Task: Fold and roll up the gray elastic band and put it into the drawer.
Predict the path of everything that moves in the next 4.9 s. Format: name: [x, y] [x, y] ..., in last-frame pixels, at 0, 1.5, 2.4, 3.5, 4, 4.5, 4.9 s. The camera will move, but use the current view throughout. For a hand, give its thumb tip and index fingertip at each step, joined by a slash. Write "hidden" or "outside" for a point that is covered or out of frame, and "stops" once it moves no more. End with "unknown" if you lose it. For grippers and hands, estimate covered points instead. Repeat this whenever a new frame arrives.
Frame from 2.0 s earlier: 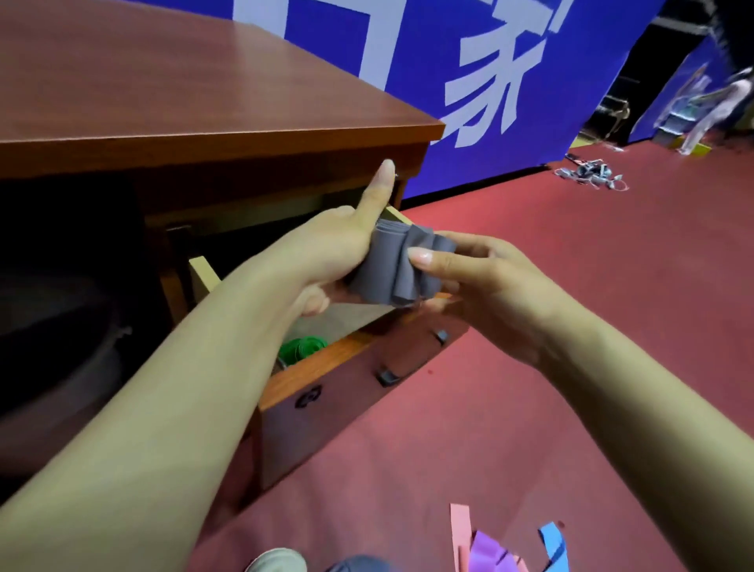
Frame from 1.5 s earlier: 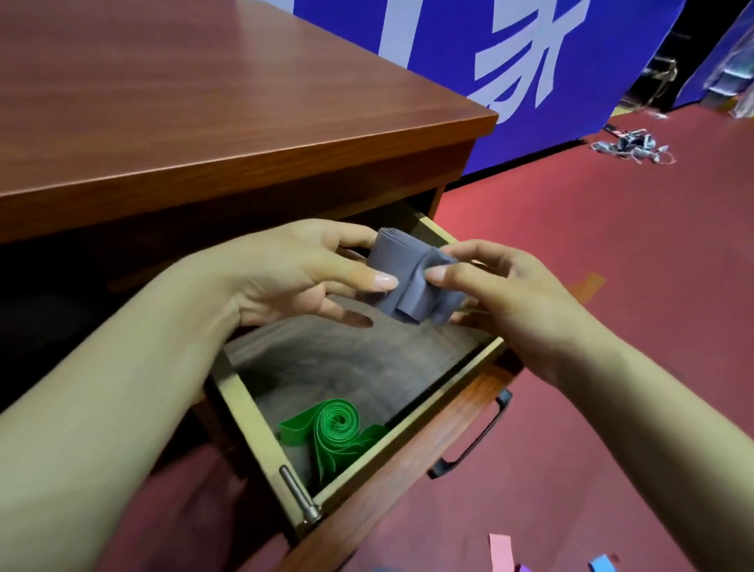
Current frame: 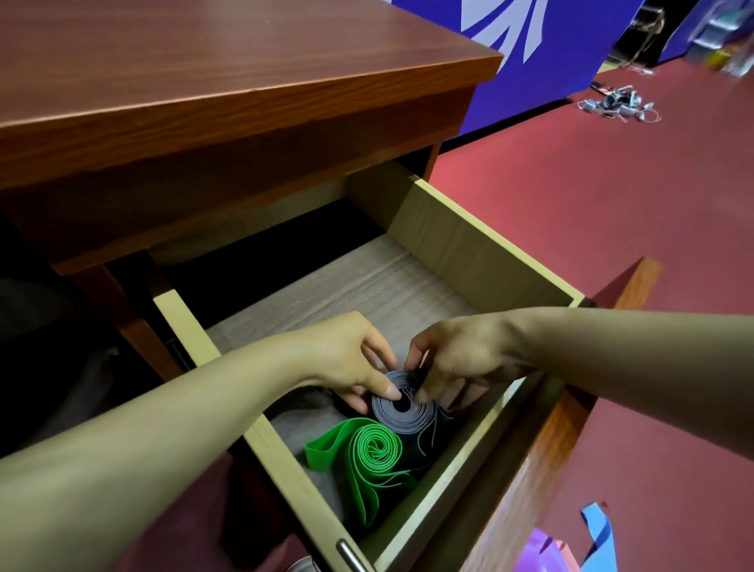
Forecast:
rolled gray elastic band: [403, 403] [427, 469] [430, 451] [430, 451] [436, 460] stops
left hand: [396, 396]/[400, 372] [413, 450]/[428, 428] [395, 424]/[403, 437] [362, 429]/[390, 438] unknown
right hand: [425, 406]/[408, 380] [433, 458]/[432, 445] [457, 388]/[446, 366] [436, 376]/[389, 357] [402, 417]/[385, 403] [428, 415]/[426, 420] [423, 376]/[408, 379]

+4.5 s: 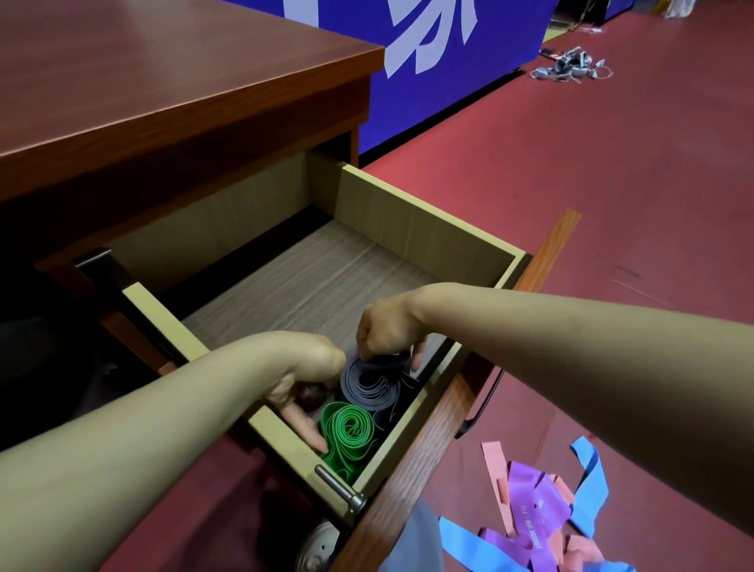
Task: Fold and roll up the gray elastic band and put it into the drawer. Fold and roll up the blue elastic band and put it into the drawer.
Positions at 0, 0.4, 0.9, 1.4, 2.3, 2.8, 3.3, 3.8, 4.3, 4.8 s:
blue elastic band: [590, 486] [590, 486] [590, 486] [590, 486] [590, 486] [590, 486] [591, 488] [630, 518] [593, 527] [576, 534]
blue elastic band: [608, 567] [608, 567] [608, 567] [608, 567] [608, 567] [608, 567] [608, 567] [608, 567] [608, 567] outside
left hand: [329, 394]/[334, 409] [326, 336]/[332, 352] [390, 243]/[404, 255] outside [648, 520]/[647, 526] [554, 520]/[552, 524] [563, 520]/[560, 523] [686, 543]/[693, 532] [641, 524]/[646, 520] [610, 526]/[616, 529]
right hand: [371, 353]/[375, 362] [358, 321]/[351, 329] [423, 232]/[405, 243] outside [706, 541]/[693, 550] [603, 539]/[595, 529] [587, 530]/[579, 524] [702, 528]/[693, 521] outside outside

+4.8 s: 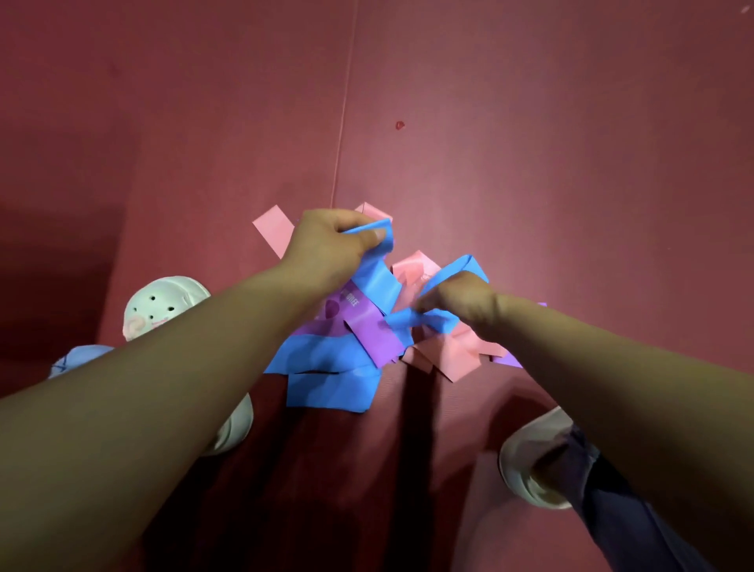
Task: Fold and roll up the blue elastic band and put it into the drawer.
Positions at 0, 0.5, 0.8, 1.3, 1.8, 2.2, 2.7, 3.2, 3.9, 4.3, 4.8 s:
blue elastic band: [376, 265] [383, 210] [378, 208] [379, 148] [356, 166] [381, 175] [384, 149] [391, 149] [402, 150] [374, 149] [382, 163]
blue elastic band: [438, 301] [428, 261] [432, 223] [444, 194] [451, 202] [466, 164] [458, 148] [455, 186] [493, 131] [463, 151] [468, 149]
left hand: [377, 234]/[388, 232] [410, 157]/[419, 128] [404, 153]/[422, 123] [387, 56]/[407, 44] [360, 63]/[377, 51] [405, 75]/[427, 72] [431, 95]/[443, 55] [449, 96]/[487, 37] [442, 96]/[453, 59] [401, 70]/[412, 56] [430, 84]/[436, 78]
right hand: [423, 308]/[422, 306] [476, 167]/[464, 167] [490, 156]/[462, 112] [442, 155]/[432, 123] [445, 160]/[470, 129] [488, 97]/[486, 58] [499, 146]/[517, 65] [489, 106]/[485, 150] [534, 74]/[569, 34] [527, 106]/[546, 38] [520, 115]/[523, 47]

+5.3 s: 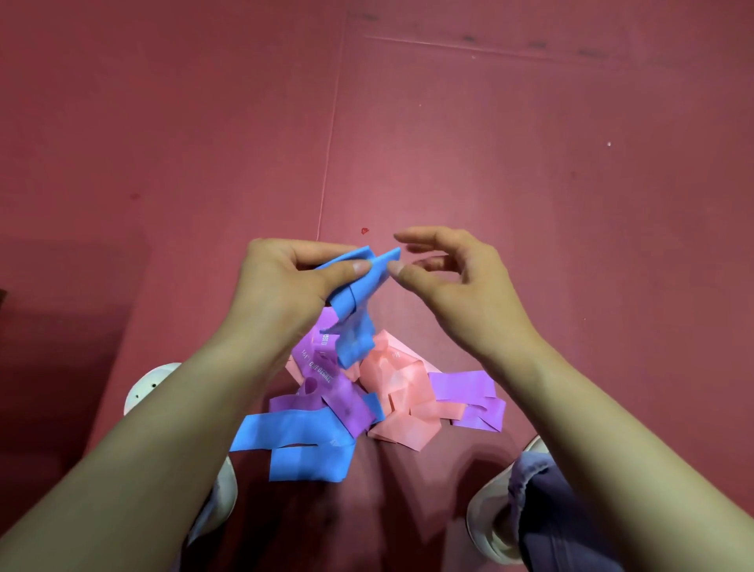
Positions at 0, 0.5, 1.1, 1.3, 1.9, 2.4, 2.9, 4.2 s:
blue elastic band: [344, 289] [358, 262] [360, 284] [367, 289] hidden hidden hidden hidden
blue elastic band: [363, 297] [392, 298] [381, 290] [393, 301] [376, 289] [330, 380] [317, 385] hidden
blue elastic band: [292, 428] [292, 428] [292, 428] [292, 428] [292, 428] [292, 428] [351, 412] [351, 352]
left hand: [367, 265]/[369, 248] [352, 248]/[348, 254] [362, 254]/[372, 252] [364, 255]/[374, 256] [364, 270]/[373, 252] [327, 348]/[328, 337] [311, 355]/[313, 345] [359, 257]/[365, 246]
right hand: [388, 267]/[388, 240] [396, 265]/[406, 262] [390, 261]/[403, 260] [387, 262]/[403, 263] [386, 262]/[409, 251] [389, 398]/[376, 397] [378, 408]/[381, 407] [402, 267]/[408, 261]

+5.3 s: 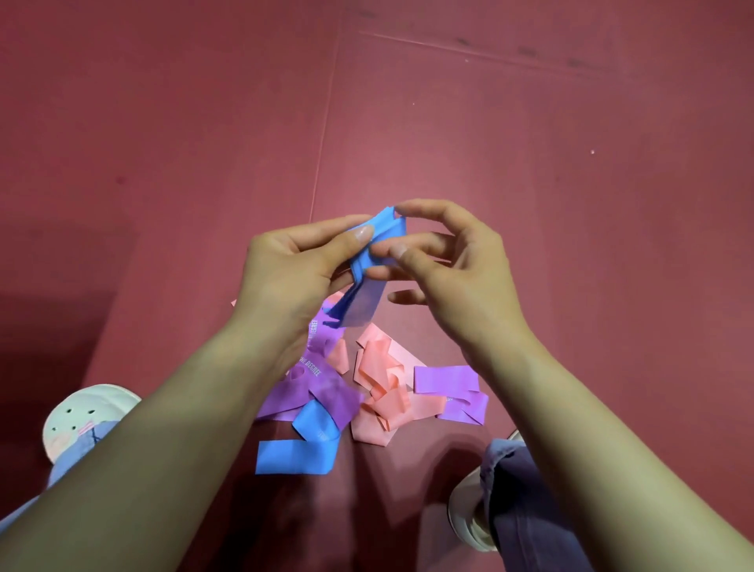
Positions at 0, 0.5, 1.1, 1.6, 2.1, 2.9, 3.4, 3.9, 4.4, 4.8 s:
blue elastic band: [372, 269] [370, 289] [380, 279] [385, 282] [357, 309] [275, 385] [270, 386] [268, 378] [287, 367] hidden
blue elastic band: [306, 452] [306, 452] [306, 452] [306, 452] [306, 452] [296, 455] [302, 453] [309, 428] [362, 332] [344, 317]
left hand: [367, 234]/[371, 220] [368, 247]/[376, 232] [363, 239]/[375, 233] [367, 242]/[384, 236] [353, 258]/[362, 235] [283, 354]/[285, 339] [276, 355]/[280, 343] [281, 346]/[282, 327] [302, 292]/[302, 275] [341, 247]/[345, 237]
right hand: [399, 251]/[392, 212] [393, 245]/[397, 236] [400, 245]/[422, 246] [400, 241]/[417, 249] [378, 252]/[397, 255] [316, 466]/[303, 448] [329, 463]/[319, 434] [293, 408]/[322, 387] [371, 282]/[373, 253] [364, 234]/[354, 185]

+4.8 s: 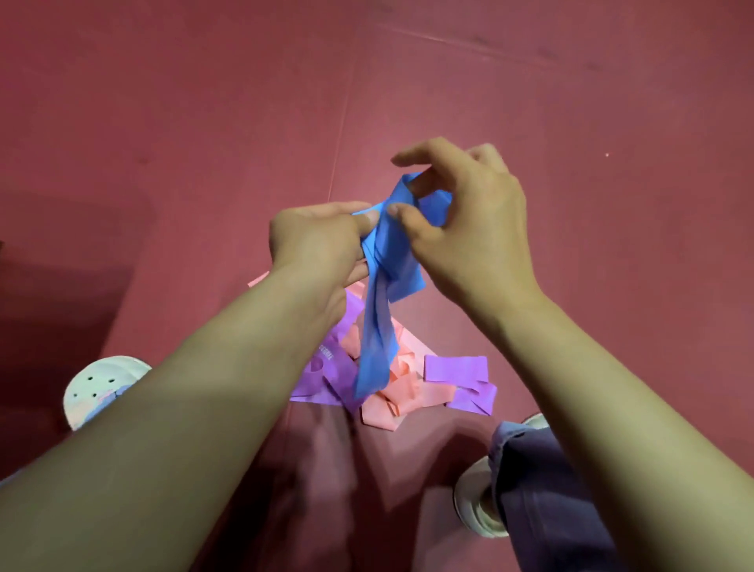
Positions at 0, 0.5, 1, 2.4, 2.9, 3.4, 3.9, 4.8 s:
blue elastic band: [386, 277] [395, 223] [413, 212] [427, 232] [430, 215] [439, 227] [435, 235] [448, 213]
left hand: [375, 219]/[380, 210] [378, 206]/[380, 196] [389, 210]/[393, 189] [394, 201]/[392, 190] [377, 198]/[376, 182] [407, 201]/[405, 183] [400, 203]/[402, 186] [399, 196]/[398, 184]
right hand: [403, 205]/[397, 156] [434, 210]/[420, 151] [427, 209]/[429, 192] [432, 236]/[430, 223] [438, 239]/[414, 220] [444, 228]/[412, 225] [437, 232]/[420, 228] [427, 194]/[425, 196]

